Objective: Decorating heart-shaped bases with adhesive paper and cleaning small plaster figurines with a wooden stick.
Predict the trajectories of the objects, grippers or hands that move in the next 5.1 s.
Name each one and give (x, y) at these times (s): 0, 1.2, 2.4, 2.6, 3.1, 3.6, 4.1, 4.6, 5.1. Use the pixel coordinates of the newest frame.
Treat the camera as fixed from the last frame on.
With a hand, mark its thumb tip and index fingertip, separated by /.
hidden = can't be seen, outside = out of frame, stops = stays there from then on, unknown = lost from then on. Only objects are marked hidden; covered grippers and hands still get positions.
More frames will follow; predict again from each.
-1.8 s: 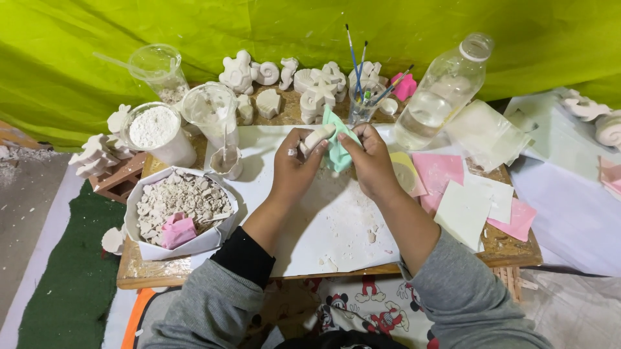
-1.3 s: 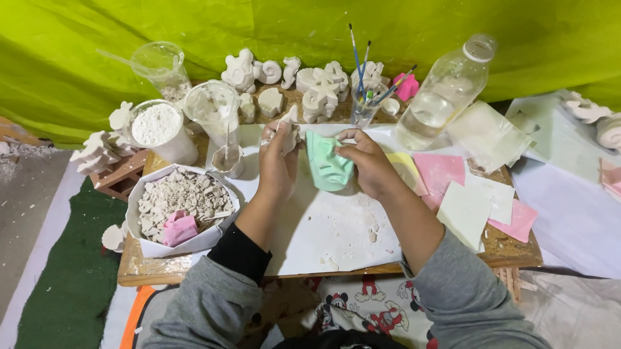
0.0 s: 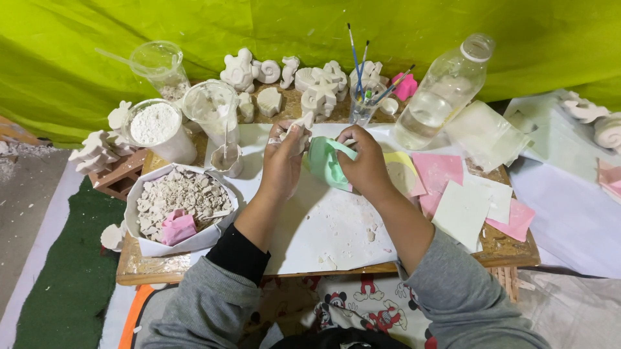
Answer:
white plaster figurine: (302, 128) (171, 210) (209, 207) (255, 200) (324, 163) (320, 175) (319, 172) (320, 164) (312, 166)
white paper bowl of plaster scraps: (180, 208) (180, 208) (251, 225) (289, 223) (314, 218) stops
flat wooden stick: (217, 214) hidden (286, 224) (319, 219) (331, 216) (344, 214) (357, 212) (357, 198) (345, 169)
left hand: (298, 127)/(298, 127) (170, 218)/(152, 212) (208, 212)/(197, 206) (259, 201)/(246, 190) (325, 172)/(314, 157) (319, 180)/(318, 163) (316, 168)/(326, 156) (307, 161)/(317, 151) (310, 159)/(331, 150)
right hand: (340, 152)/(339, 143) (315, 188)/(314, 167) (297, 248)/(294, 243) (332, 238)/(330, 233) (353, 211)/(348, 205) (352, 217)/(345, 210) (372, 211)/(364, 209) (372, 199)/(375, 204) (366, 173)/(359, 174)

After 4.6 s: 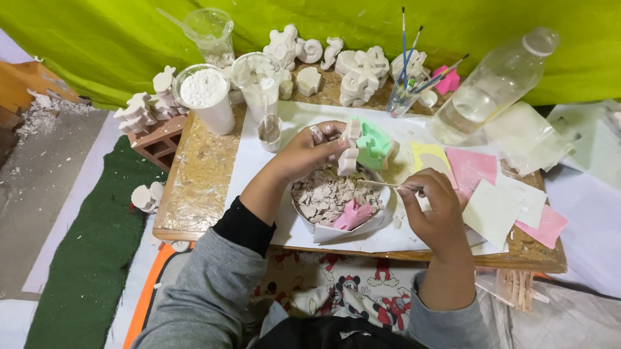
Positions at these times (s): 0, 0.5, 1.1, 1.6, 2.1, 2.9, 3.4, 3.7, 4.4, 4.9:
white plaster figurine: (349, 147) (343, 148) (341, 149) (344, 150) (345, 152) (341, 148) (340, 150) (340, 146) stops
flat wooden stick: (384, 184) (377, 154) (373, 154) (368, 146) (357, 131) (351, 145) (350, 137) (346, 144) stops
left hand: (338, 143)/(347, 135) (343, 140)/(364, 134) (340, 125)/(363, 141) (343, 127)/(362, 147) (342, 129)/(362, 144) (339, 124)/(358, 141) (341, 130)/(355, 144) (340, 123)/(360, 140) (338, 123)/(357, 136) (334, 119)/(357, 132)
right hand: (399, 187)/(401, 192) (398, 160)/(390, 160) (397, 158)/(389, 163) (387, 157)/(371, 145) (378, 134)/(370, 128) (365, 147)/(361, 143) (363, 143)/(362, 140) (362, 150)/(359, 146) (360, 154)/(355, 150) (359, 152)/(355, 150)

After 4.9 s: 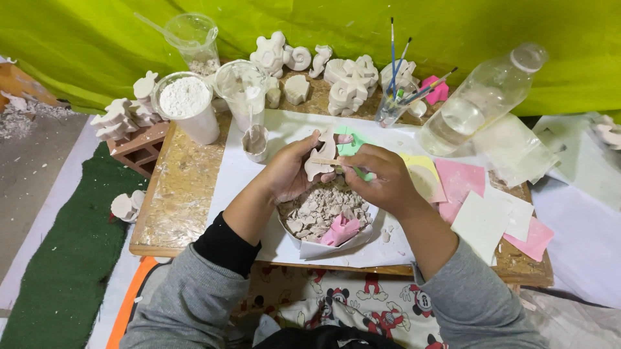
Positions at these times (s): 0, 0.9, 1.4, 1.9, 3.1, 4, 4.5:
flat wooden stick: (332, 162) (337, 145) (327, 156) (343, 138) (334, 147) (332, 146) (329, 153)
left hand: (319, 132)/(343, 144) (319, 133)/(340, 147) (321, 133)/(340, 147) (318, 129)/(344, 144) (307, 120)/(349, 139) (288, 117)/(344, 133) (288, 114)/(344, 126)
right hand: (345, 166)/(341, 163) (353, 155)/(349, 152) (344, 163)/(342, 162) (359, 150)/(355, 146) (348, 156)/(344, 153) (348, 157)/(346, 156) (342, 160)/(342, 159)

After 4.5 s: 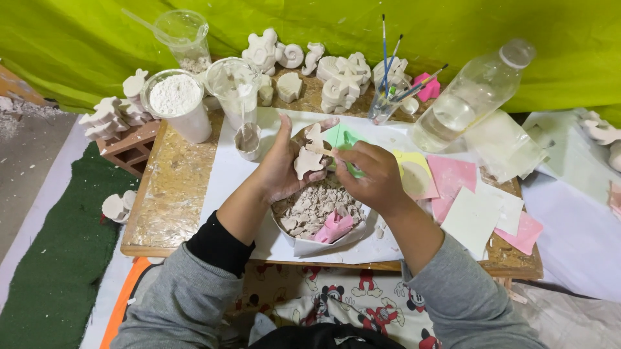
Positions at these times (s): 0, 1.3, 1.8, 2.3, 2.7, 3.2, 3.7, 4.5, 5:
white plaster figurine: (310, 153) (311, 151) (310, 150) (302, 143) (302, 141) (303, 141) (304, 140) (312, 151) (314, 153)
flat wooden stick: (322, 151) (317, 149) (322, 147) (313, 153) (309, 161) (308, 157) (302, 168) (317, 148) (322, 144)
left hand: (280, 112)/(337, 124) (278, 116)/(332, 121) (279, 114)/(332, 121) (281, 116)/(313, 118) (278, 115)/(311, 118) (266, 108)/(318, 109) (265, 117)/(317, 118) (272, 114)/(338, 125) (276, 115)/(335, 128)
right hand: (334, 158)/(335, 156) (326, 156)/(324, 155) (337, 154)/(333, 152) (326, 160)/(323, 157) (320, 170)/(317, 167) (324, 164)/(320, 164) (313, 173)/(312, 173) (332, 157)/(326, 155) (341, 153)/(333, 148)

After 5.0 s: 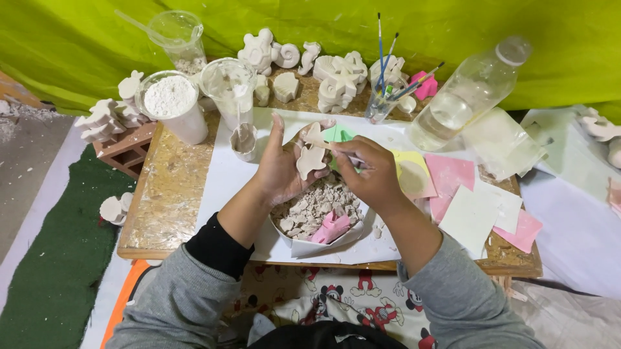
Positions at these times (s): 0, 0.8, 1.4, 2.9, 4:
flat wooden stick: (319, 143) (314, 153) (319, 164) (309, 166) (315, 152)
right hand: (338, 153)/(331, 148) (331, 160)/(323, 157) (335, 166)/(329, 164) (332, 169)/(323, 169) (340, 165)/(328, 157)

